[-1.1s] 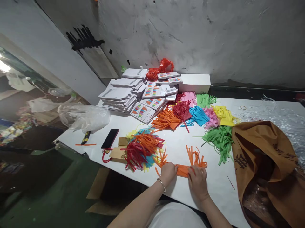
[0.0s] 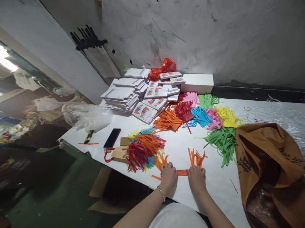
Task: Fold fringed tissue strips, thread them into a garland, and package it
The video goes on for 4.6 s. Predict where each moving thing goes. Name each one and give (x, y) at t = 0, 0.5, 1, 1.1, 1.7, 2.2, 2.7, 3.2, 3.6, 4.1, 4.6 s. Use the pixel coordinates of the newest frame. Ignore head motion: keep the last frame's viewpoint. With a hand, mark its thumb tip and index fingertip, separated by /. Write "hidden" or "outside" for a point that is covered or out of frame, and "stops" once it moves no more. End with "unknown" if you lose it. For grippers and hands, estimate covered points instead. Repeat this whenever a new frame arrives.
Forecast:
orange fringed tissue strip: (182, 172) (181, 173) (182, 174) (182, 174) (181, 174) (179, 173) (182, 173) (181, 172) (185, 174) (201, 186) (231, 197)
left hand: (175, 170)/(176, 173) (179, 175)/(180, 174) (175, 176)/(176, 178) (175, 175)/(176, 177) (177, 176)/(178, 177) (177, 174)/(177, 175) (175, 170)/(176, 173) (178, 174)/(179, 177) (186, 172)/(184, 178) (207, 188)/(204, 187) (244, 198)/(236, 197)
right hand: (190, 168)/(189, 172) (185, 173)/(183, 176) (190, 174)/(187, 176) (191, 173)/(188, 175) (185, 175)/(182, 176) (181, 172)/(180, 175) (189, 170)/(188, 173) (185, 173)/(183, 174) (188, 172)/(185, 175) (210, 188)/(203, 181) (236, 198)/(230, 188)

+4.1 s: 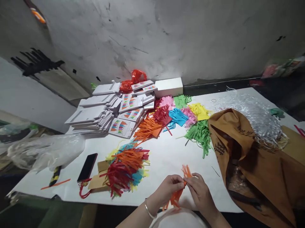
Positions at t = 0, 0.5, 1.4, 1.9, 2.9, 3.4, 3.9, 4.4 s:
orange fringed tissue strip: (181, 186) (207, 185) (234, 205) (239, 213) (196, 185) (187, 188) (186, 193) (187, 192)
gold twist tie: hidden hidden hidden hidden (188, 198) (185, 191) (185, 188) hidden
left hand: (185, 186)/(185, 186) (216, 183)/(211, 184) (238, 179)/(238, 182) (238, 171)/(235, 170) (193, 184)/(191, 192) (183, 186)/(182, 196) (184, 187)/(183, 196) (186, 186)/(185, 194)
right hand: (190, 184)/(182, 181) (212, 184)/(206, 177) (245, 199)/(239, 208) (250, 209)/(241, 216) (198, 193)/(195, 199) (187, 193)/(188, 204) (186, 192)/(187, 202) (188, 190)/(188, 200)

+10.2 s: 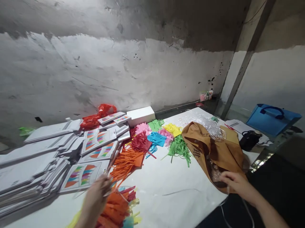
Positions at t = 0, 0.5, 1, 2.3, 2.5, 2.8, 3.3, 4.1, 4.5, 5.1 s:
white string: (176, 192) (165, 160) (162, 173) (158, 172) (158, 177) (168, 183) (171, 185) (173, 186) (173, 188) (167, 181)
left hand: (109, 173)/(106, 183) (157, 167)/(159, 170) (150, 168)/(152, 178) outside outside (167, 182)/(171, 193) (170, 187)/(175, 190) (173, 192)/(178, 195) (171, 196)/(173, 189) (172, 192)/(175, 196)
right hand: (220, 177)/(221, 184) (186, 137)/(185, 138) (166, 169)/(164, 174) unknown

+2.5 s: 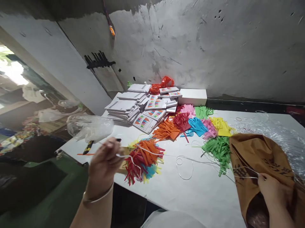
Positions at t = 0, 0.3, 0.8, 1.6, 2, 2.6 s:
white string: (183, 160) (190, 174) (193, 178) (194, 180) (193, 182) (190, 170)
left hand: (115, 147)/(113, 149) (191, 174)/(189, 184) (191, 179)/(195, 185) (192, 185)/(195, 191) (188, 185)/(192, 182) (190, 186)/(192, 190)
right hand: (260, 172)/(255, 173) (196, 178)/(192, 158) (197, 182)/(194, 183) (198, 179)/(196, 182) (197, 178)/(198, 185) (190, 182)/(187, 186)

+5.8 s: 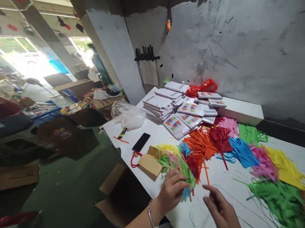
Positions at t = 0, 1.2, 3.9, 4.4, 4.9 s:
white string: hidden outside (243, 198) (251, 214) outside
green tissue tassel: (177, 170) outside (214, 217) outside outside
yellow tissue tassel: (168, 151) (168, 151) (207, 184) outside outside
left hand: (183, 185)/(190, 186) outside/(224, 227) (211, 213)/(223, 213) outside/(230, 212) outside

